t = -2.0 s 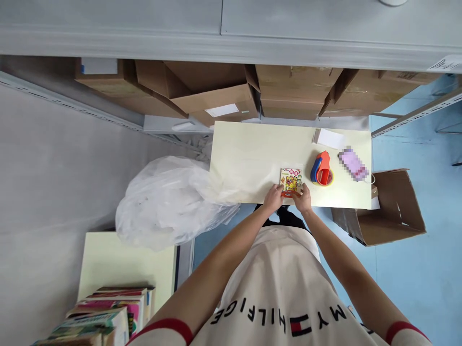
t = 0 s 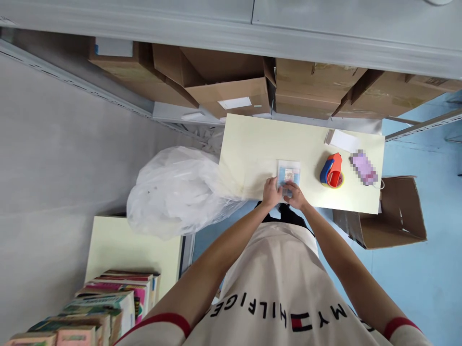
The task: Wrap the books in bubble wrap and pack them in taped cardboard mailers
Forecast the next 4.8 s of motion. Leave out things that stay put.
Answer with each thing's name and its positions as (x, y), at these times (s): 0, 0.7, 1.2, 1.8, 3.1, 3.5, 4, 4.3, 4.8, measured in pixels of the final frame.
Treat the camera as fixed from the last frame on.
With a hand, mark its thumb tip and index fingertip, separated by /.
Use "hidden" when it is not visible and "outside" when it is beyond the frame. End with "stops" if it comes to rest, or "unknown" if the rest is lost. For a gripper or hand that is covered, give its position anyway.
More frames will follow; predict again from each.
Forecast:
small colorful book: (289, 179) (306, 183) (296, 172) (291, 174) (279, 171) (252, 149) (234, 132) stops
sheet of bubble wrap: (273, 177) (295, 180) (291, 172) (290, 173) (279, 170) (253, 148) (235, 132) stops
left hand: (280, 187)/(279, 178) (298, 190)/(298, 181) (289, 177)/(291, 177) (280, 181)/(282, 173) (270, 183)/(269, 175) (249, 168)/(247, 159) (231, 153)/(229, 143) (234, 155)/(231, 145) (238, 179)/(239, 172)
right hand: (284, 197)/(280, 187) (307, 191)/(306, 188) (287, 182)/(292, 176) (292, 188)/(300, 181) (280, 188)/(284, 179) (256, 170)/(260, 160) (239, 154)/(244, 142) (242, 160)/(249, 147) (256, 180)/(259, 174)

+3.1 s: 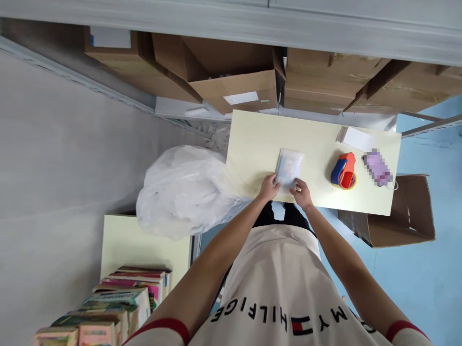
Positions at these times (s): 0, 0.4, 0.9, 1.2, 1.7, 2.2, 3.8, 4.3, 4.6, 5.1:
small colorful book: (289, 170) (262, 148) (242, 130) stops
sheet of bubble wrap: (289, 169) (262, 147) (243, 129) stops
left hand: (279, 182)/(278, 174) (257, 167)/(255, 157) (238, 151)/(237, 141) (241, 154)/(238, 142) (247, 179)/(248, 171) (243, 233)/(239, 226) outside outside outside outside
right hand: (290, 188)/(293, 178) (265, 169)/(268, 159) (247, 153)/(252, 140) (250, 159)/(256, 145) (266, 181)/(269, 174) (249, 222)/(250, 215) outside outside outside outside

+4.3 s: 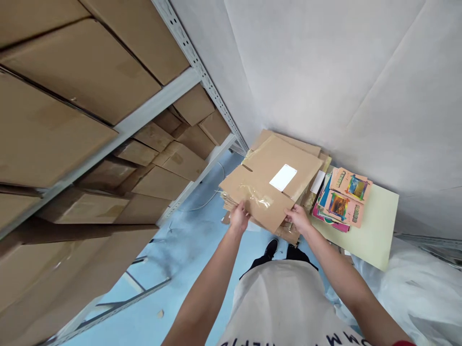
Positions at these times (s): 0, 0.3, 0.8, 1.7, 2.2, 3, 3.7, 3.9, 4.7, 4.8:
cardboard mailer box with white label: (271, 182) (249, 199) (205, 239) hidden hidden hidden hidden hidden hidden hidden
left hand: (247, 200)/(244, 203) (225, 204)/(222, 207) (170, 230)/(178, 223) outside unknown
right hand: (282, 210)/(284, 209) (276, 215)/(277, 217) (257, 191)/(261, 180) outside unknown

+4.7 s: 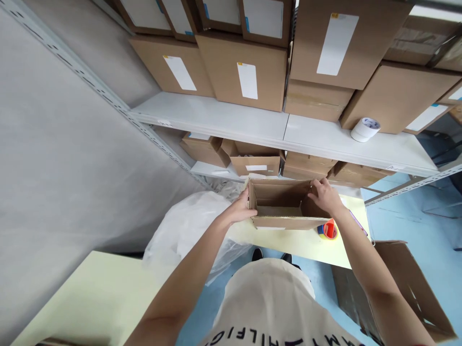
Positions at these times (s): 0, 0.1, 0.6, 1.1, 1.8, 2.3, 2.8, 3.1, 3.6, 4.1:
cardboard mailer box with white label: (287, 203) (286, 200) (284, 205) (286, 206) (287, 208) (287, 206) (294, 210) (300, 214) stops
blue and orange tape dispenser: (328, 230) (328, 230) (328, 230) (328, 230) (328, 230) (327, 220) (358, 203) (325, 203) stops
left hand: (255, 210)/(252, 181) (259, 211)/(256, 183) (261, 224)/(264, 209) (258, 209)/(254, 194) (268, 218)/(268, 200) (277, 230)/(277, 200) (281, 234)/(283, 205) (288, 238)/(291, 209) (302, 189)/(303, 196) (300, 198)/(304, 201)
right hand: (310, 193)/(311, 183) (305, 193)/(307, 176) (318, 217)/(309, 208) (313, 200)/(326, 178) (308, 199)/(307, 196) (319, 219)/(323, 224) (367, 205)/(367, 217) (333, 192)/(336, 205) (327, 193)/(335, 204) (326, 196)/(337, 205)

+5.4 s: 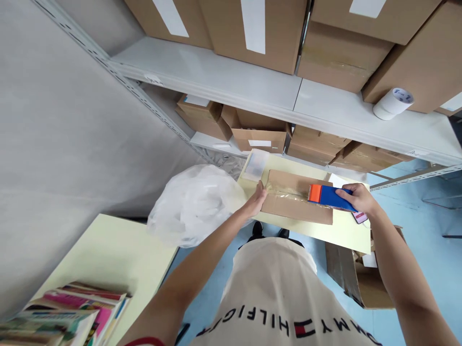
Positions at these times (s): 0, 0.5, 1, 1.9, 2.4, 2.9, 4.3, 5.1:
blue and orange tape dispenser: (330, 197) (325, 198) (326, 188) (354, 199) (339, 194) (339, 217) (338, 227) (338, 227)
right hand: (334, 190)/(347, 200) (327, 192)/(340, 201) (326, 183)/(339, 191) (348, 195)/(355, 203) (335, 197)/(340, 202) (333, 227)/(337, 219) (313, 230)/(318, 219) (332, 214)/(331, 208)

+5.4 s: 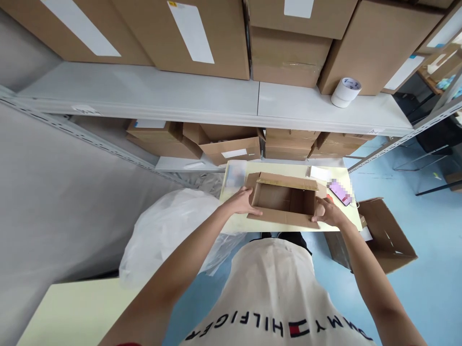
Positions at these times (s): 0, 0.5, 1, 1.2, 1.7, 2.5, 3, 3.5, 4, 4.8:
small colorful book: (235, 175) (235, 175) (235, 175) (235, 175) (237, 176) (234, 182) (270, 177) (291, 195) (286, 203) (286, 203)
sheet of bubble wrap: (235, 174) (235, 174) (235, 174) (235, 174) (237, 175) (235, 181) (271, 176) (293, 194) (286, 203) (286, 203)
cardboard mailer box with white label: (284, 199) (287, 194) (291, 195) (296, 195) (298, 197) (298, 199) (296, 200) (296, 203) (295, 197) (286, 195)
left hand: (259, 215)/(256, 192) (268, 217)/(257, 188) (271, 220)/(256, 190) (272, 225)/(259, 194) (233, 188)/(228, 185) (223, 193)/(221, 186) (246, 183)/(250, 174) (280, 195)/(286, 189) (252, 194)/(242, 179) (267, 199)/(265, 184)
right hand: (312, 218)/(313, 197) (307, 185)/(311, 175) (297, 190)/(302, 173) (267, 224)/(258, 197) (266, 225)/(256, 207) (264, 225)/(253, 204) (305, 213)/(321, 192) (312, 215)/(329, 197) (325, 204)/(336, 190) (303, 208)/(303, 193)

